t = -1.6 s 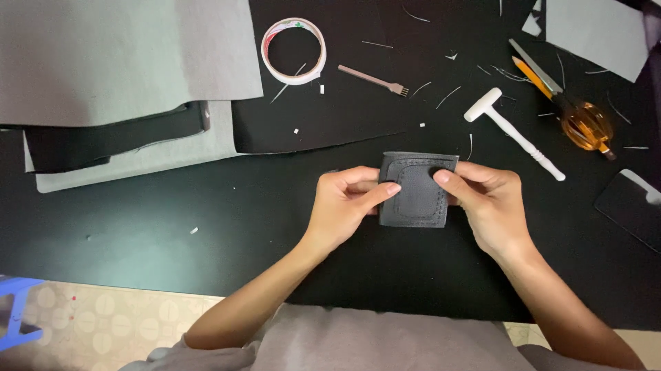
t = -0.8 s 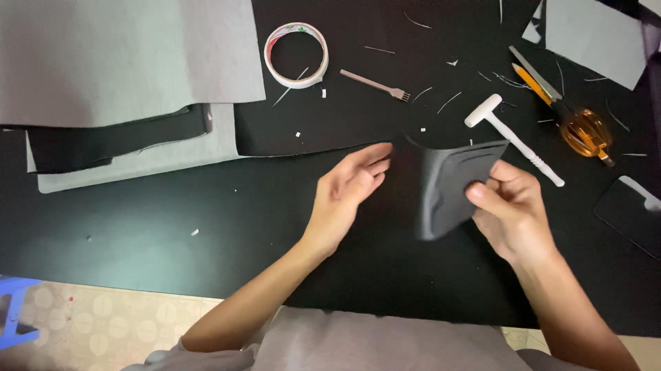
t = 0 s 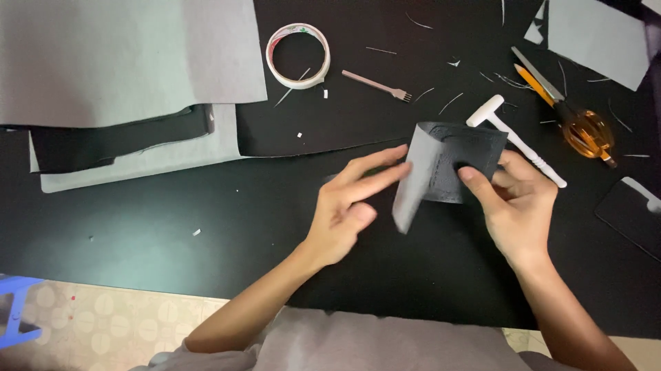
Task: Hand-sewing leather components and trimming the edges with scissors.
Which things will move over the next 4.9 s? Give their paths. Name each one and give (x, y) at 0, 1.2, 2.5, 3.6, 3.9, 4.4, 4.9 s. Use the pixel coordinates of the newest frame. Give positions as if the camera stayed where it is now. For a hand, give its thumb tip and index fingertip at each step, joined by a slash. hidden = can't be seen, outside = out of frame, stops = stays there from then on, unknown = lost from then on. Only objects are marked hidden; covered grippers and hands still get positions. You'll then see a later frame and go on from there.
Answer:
stitched black leather wallet body: (446, 168) (418, 188) (411, 185) (410, 195) (421, 187) stops
left hand: (367, 210)/(407, 172) (390, 180)/(389, 154) (402, 202)/(400, 163) (386, 184)/(386, 180) (397, 206)/(392, 194) (402, 210)/(396, 205) (402, 200)/(394, 183)
right hand: (466, 172)/(471, 152) (450, 180)/(428, 173) (428, 184)/(435, 157) (426, 187)/(427, 173) (444, 179)/(445, 168) (441, 178)/(439, 180) (441, 178)/(438, 181)

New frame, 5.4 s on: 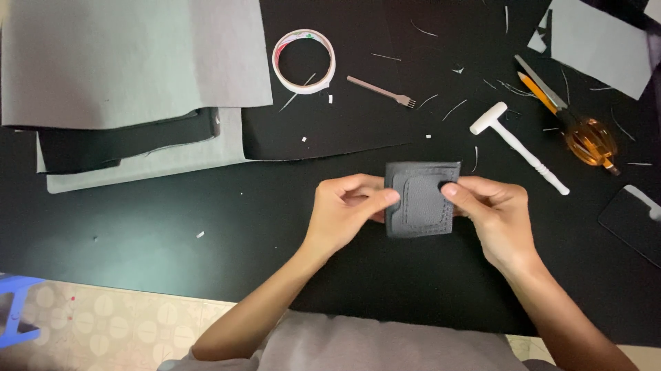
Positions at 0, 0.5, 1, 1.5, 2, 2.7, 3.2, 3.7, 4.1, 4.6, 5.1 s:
stitched black leather wallet body: (421, 199) (421, 184) (416, 183) (426, 188) (423, 191) (422, 188) (410, 171) (420, 171) (415, 181) stops
small plain black leather panel: (322, 194) (322, 194) (322, 194) (322, 194) (322, 194) (322, 194) (322, 194) (322, 194) (322, 194) (322, 194) (317, 217)
left hand: (398, 198)/(395, 187) (402, 208)/(396, 196) (393, 196)/(390, 179) (394, 196)/(392, 181) (398, 197)/(393, 179) (397, 197)/(376, 132) (385, 182)/(375, 169) (363, 177)/(362, 175) (327, 163)/(330, 158) (347, 263)/(338, 200) (333, 249)/(306, 226)
right hand: (441, 185)/(437, 187) (433, 190)/(433, 177) (445, 189)/(442, 179) (443, 195)/(443, 189) (436, 190)/(439, 185) (444, 190)/(451, 198) (456, 168)/(457, 147) (454, 173)/(451, 154) (483, 173)/(498, 145) (424, 214)/(431, 185) (422, 207)/(422, 206)

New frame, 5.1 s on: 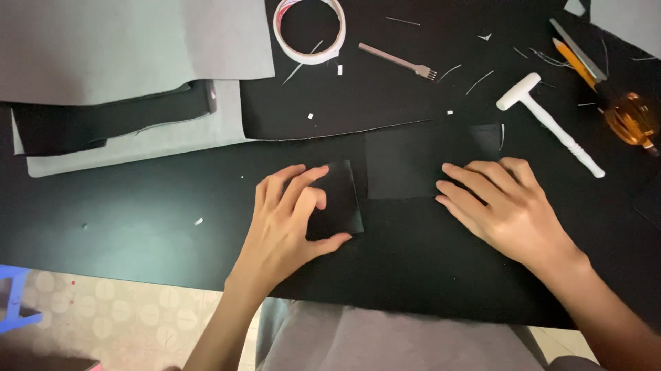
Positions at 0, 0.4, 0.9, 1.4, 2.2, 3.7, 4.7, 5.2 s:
stitched black leather wallet body: (434, 162) (417, 185) (441, 162) stops
small plain black leather panel: (328, 202) (320, 198) (347, 182) (384, 204) (379, 209) (393, 182) stops
orange-handled scissors: (607, 89) (607, 89) (607, 89) (607, 89) (607, 89) (607, 89) (648, 93) (550, 105)
left hand: (343, 236)/(315, 212) (334, 224)/(310, 170) (322, 193)/(322, 175) (402, 230)/(404, 197) (408, 247)/(404, 201) (388, 201)/(395, 204) (375, 205)/(367, 144) (365, 176)/(355, 158)
right hand: (442, 191)/(443, 190) (427, 231)/(426, 217) (435, 237)/(431, 212) (438, 224)/(434, 199) (412, 224)/(412, 181) (512, 118)/(516, 95) (643, 108)/outside (530, 150)/(544, 117)

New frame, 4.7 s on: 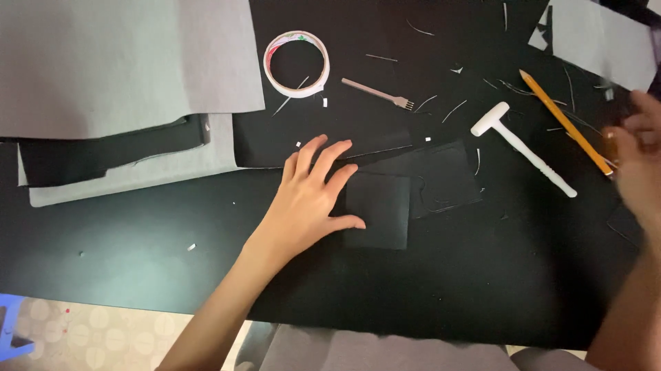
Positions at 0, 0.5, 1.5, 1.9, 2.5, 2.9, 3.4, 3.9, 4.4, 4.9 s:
small plain black leather panel: (377, 211) (377, 209) (376, 208) (377, 209) (381, 188) (394, 157) (407, 137) (367, 105) (371, 112) (376, 115)
orange-handled scissors: (616, 115) (519, 130) (472, 158) (487, 156) (473, 150) (487, 121) (506, 115) (452, 171) (439, 182) (442, 180)
left hand: (362, 227)/(352, 169) (351, 199)/(340, 183) (397, 250)/(401, 198) (360, 186)/(368, 151) (379, 153)/(363, 153) (360, 130)/(333, 125) (384, 160)/(387, 144) (340, 136)/(335, 121) (347, 137)/(310, 71) (350, 140)/(322, 78)
right hand: (612, 129)/(628, 101) (504, 172)/(515, 141) (483, 195)/(489, 173) (462, 191)/(483, 169) (450, 184)/(463, 165) (449, 160)/(457, 143) (493, 140)/(480, 130) (444, 209)/(427, 178) (434, 224)/(414, 208) (439, 226)/(416, 204)

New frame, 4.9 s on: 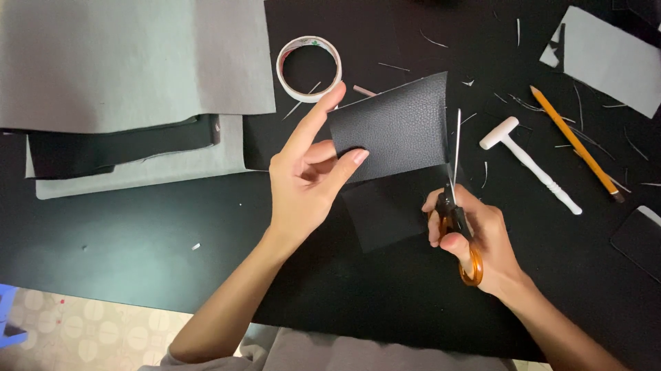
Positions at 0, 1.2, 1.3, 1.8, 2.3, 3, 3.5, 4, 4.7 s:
small plain black leather panel: (390, 129) (388, 130) (385, 132) (372, 140) (371, 142) (367, 142) (364, 141) (378, 151) (375, 149)
orange-handled scissors: (452, 196) (448, 195) (448, 195) (436, 204) (435, 204) (434, 202) (433, 198) (439, 197) (444, 197)
left hand: (363, 152)/(339, 89) (361, 155)/(319, 133) (363, 156)/(335, 142) (373, 171)/(357, 112) (371, 170)/(350, 109) (369, 169)/(347, 108) (369, 171)/(345, 109) (379, 179)/(360, 117) (378, 179)/(358, 112)
right hand: (449, 242)/(424, 217) (439, 239)/(424, 218) (437, 241)/(423, 218) (425, 253)/(414, 222) (424, 255)/(412, 223) (418, 246)/(416, 219) (417, 245)/(419, 223) (421, 243)/(418, 220) (436, 242)/(417, 217)

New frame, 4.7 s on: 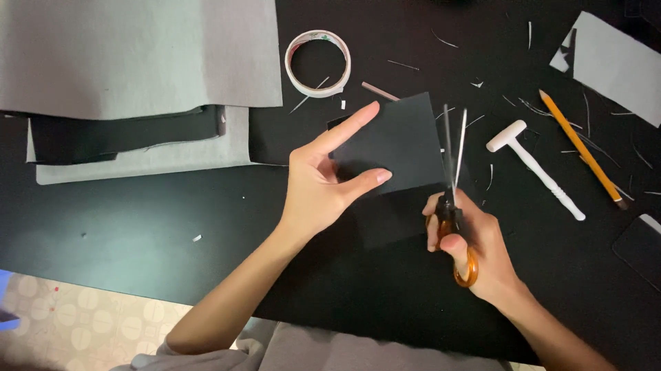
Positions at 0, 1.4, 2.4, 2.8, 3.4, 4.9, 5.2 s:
small plain black leather panel: (386, 145) (383, 146) (392, 154) (393, 154) (400, 162) (416, 201) (419, 180)
orange-handled scissors: (452, 197) (444, 199) (448, 197) (449, 194) (452, 191) (532, 168) (520, 175)
left hand: (387, 175)/(371, 107) (383, 171)/(367, 107) (392, 181)/(380, 116) (393, 182)/(381, 116) (399, 187)/(390, 124) (413, 207)/(396, 130) (398, 176)/(368, 110)
right hand: (443, 241)/(422, 216) (439, 249)/(427, 227) (437, 239)/(428, 224) (427, 236)/(430, 224) (427, 226)/(436, 224) (465, 200)/(482, 176) (462, 197)/(478, 179)

